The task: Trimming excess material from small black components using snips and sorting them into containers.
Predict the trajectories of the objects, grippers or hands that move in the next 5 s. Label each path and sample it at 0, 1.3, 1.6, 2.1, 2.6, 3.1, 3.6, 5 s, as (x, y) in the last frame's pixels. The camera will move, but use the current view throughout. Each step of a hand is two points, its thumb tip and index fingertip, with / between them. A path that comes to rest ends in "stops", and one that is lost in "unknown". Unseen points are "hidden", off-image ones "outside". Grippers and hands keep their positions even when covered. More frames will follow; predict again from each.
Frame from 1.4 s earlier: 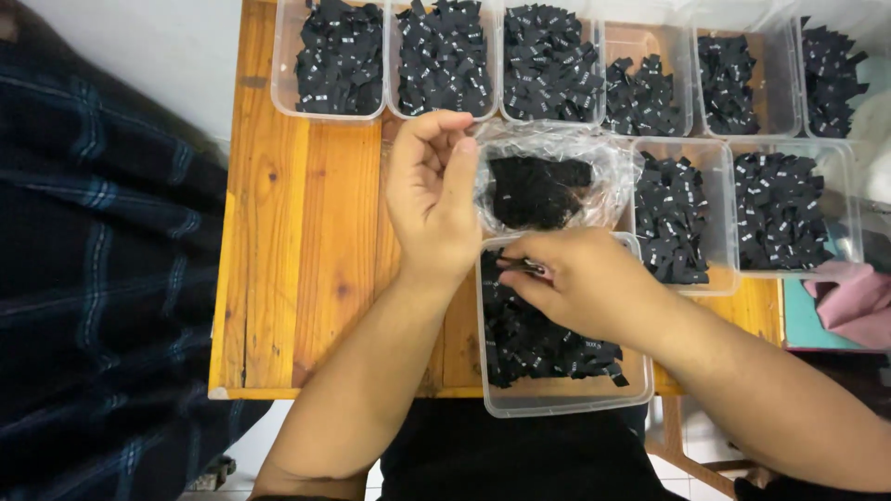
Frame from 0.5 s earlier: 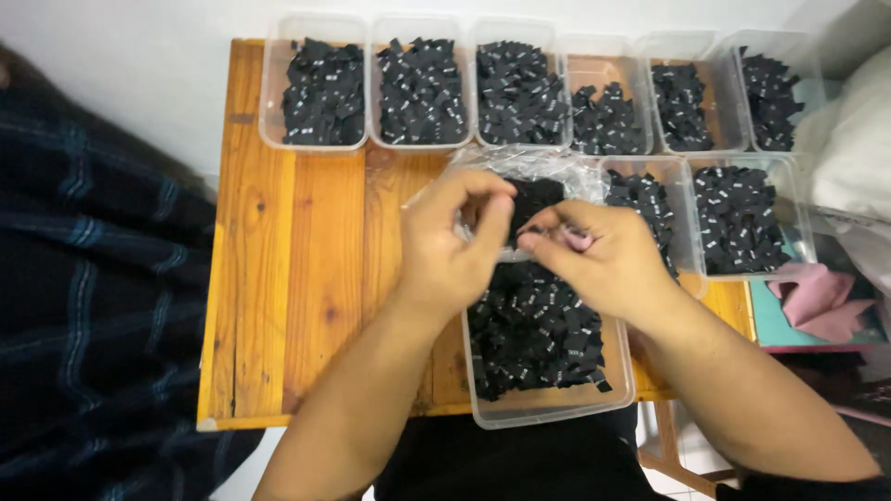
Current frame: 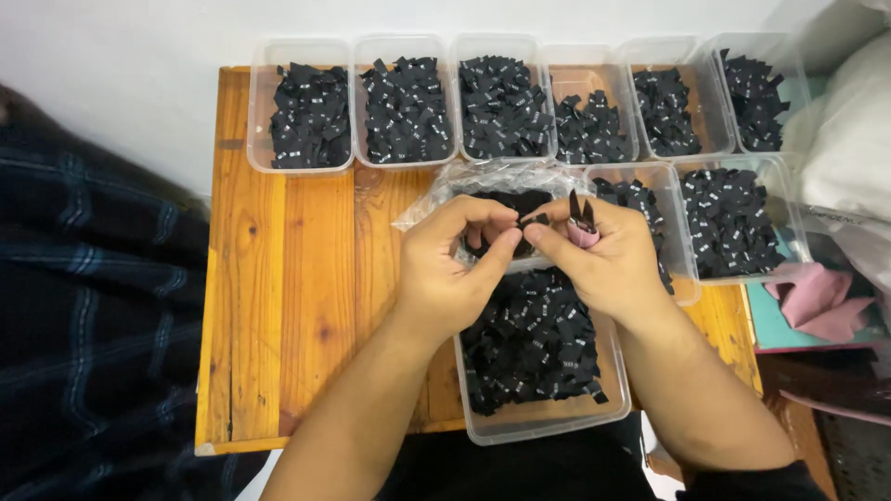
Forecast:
pink-handled thread snips: (582, 227) (557, 231) (542, 237) (542, 238) (542, 239) (544, 239) (545, 240) (551, 236)
small black fabric label: (532, 220) (514, 212) (514, 217) (516, 219) (517, 220) (518, 221) (519, 222) (527, 218)
left hand: (519, 228)/(516, 217) (506, 208)/(511, 204) (507, 212)/(514, 210) (511, 216)/(517, 214) (512, 217)/(516, 215) (515, 222)/(521, 213) stops
right hand: (530, 226)/(536, 214) (553, 235)/(525, 224) (529, 237)/(514, 234) (530, 236)/(516, 236) (532, 235)/(516, 238) (534, 238)/(522, 241) (534, 235)/(521, 240) (539, 231)/(525, 234)

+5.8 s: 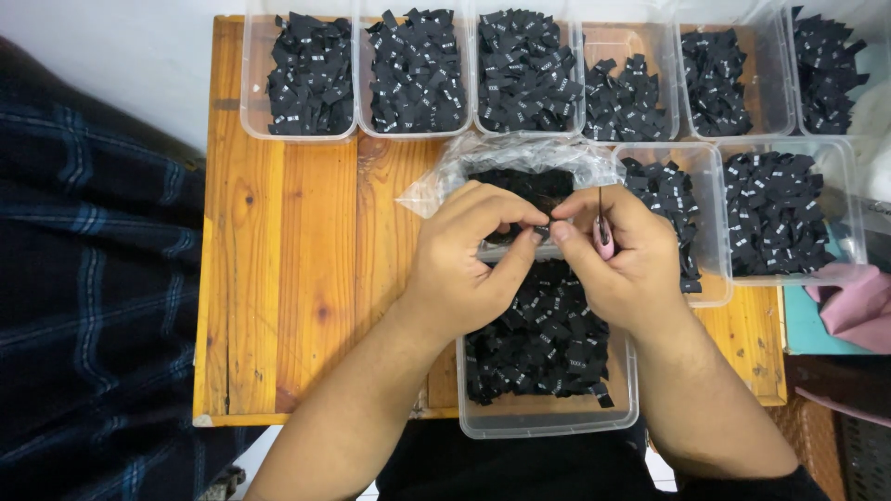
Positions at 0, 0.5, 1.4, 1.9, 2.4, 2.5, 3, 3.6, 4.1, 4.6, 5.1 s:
left hand: (540, 223)/(546, 219) (537, 218)/(561, 209) (541, 220)/(546, 214) (546, 222)/(552, 223) (550, 225)/(556, 226) stops
right hand: (561, 222)/(562, 212) (543, 235)/(547, 230) (556, 226)/(561, 222) (561, 223)/(568, 220) (559, 229)/(566, 226) stops

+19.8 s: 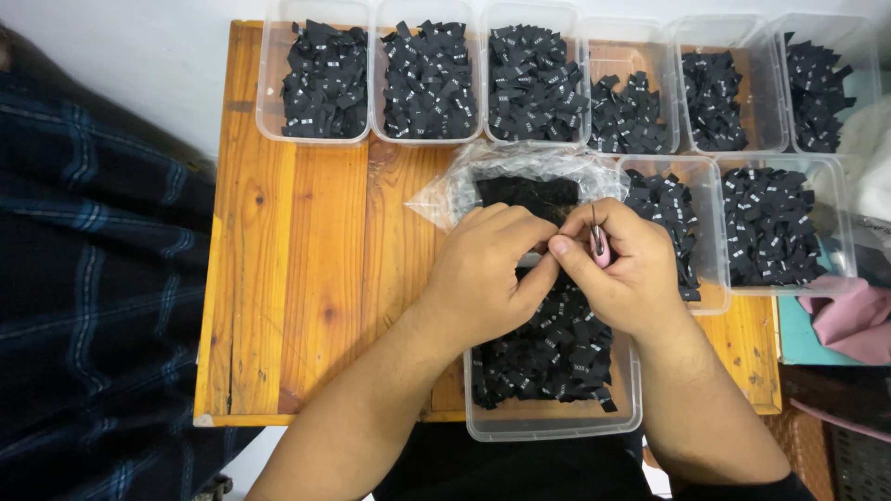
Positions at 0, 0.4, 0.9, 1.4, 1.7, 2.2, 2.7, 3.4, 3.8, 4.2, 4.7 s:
pink-handled thread snips: (597, 241) (595, 240) (594, 240) (608, 237) (618, 230) (618, 234) (624, 233) (635, 227) (624, 231) (621, 231) (615, 233)
small black fabric label: (551, 237) (551, 237) (551, 237) (559, 237) (563, 233) (564, 232) (565, 232) (574, 225) (565, 229) stops
left hand: (558, 248)/(557, 251) (559, 242)/(557, 249) (557, 245)/(556, 252) (558, 239)/(560, 248) (556, 234)/(560, 249) (554, 231)/(558, 249) (555, 234)/(560, 251) (552, 235)/(560, 246) (564, 238)/(561, 221) (557, 233)/(560, 243) (552, 230)/(557, 241)
right hand: (555, 237)/(564, 235) (553, 235)/(563, 236) (552, 236)/(562, 235) (563, 233)/(566, 231) (580, 227)/(574, 221) (576, 233)/(574, 222) (576, 228)/(579, 220) (592, 219)/(592, 215) (580, 226)/(581, 217) (576, 228)/(574, 223) (571, 232)/(572, 224)

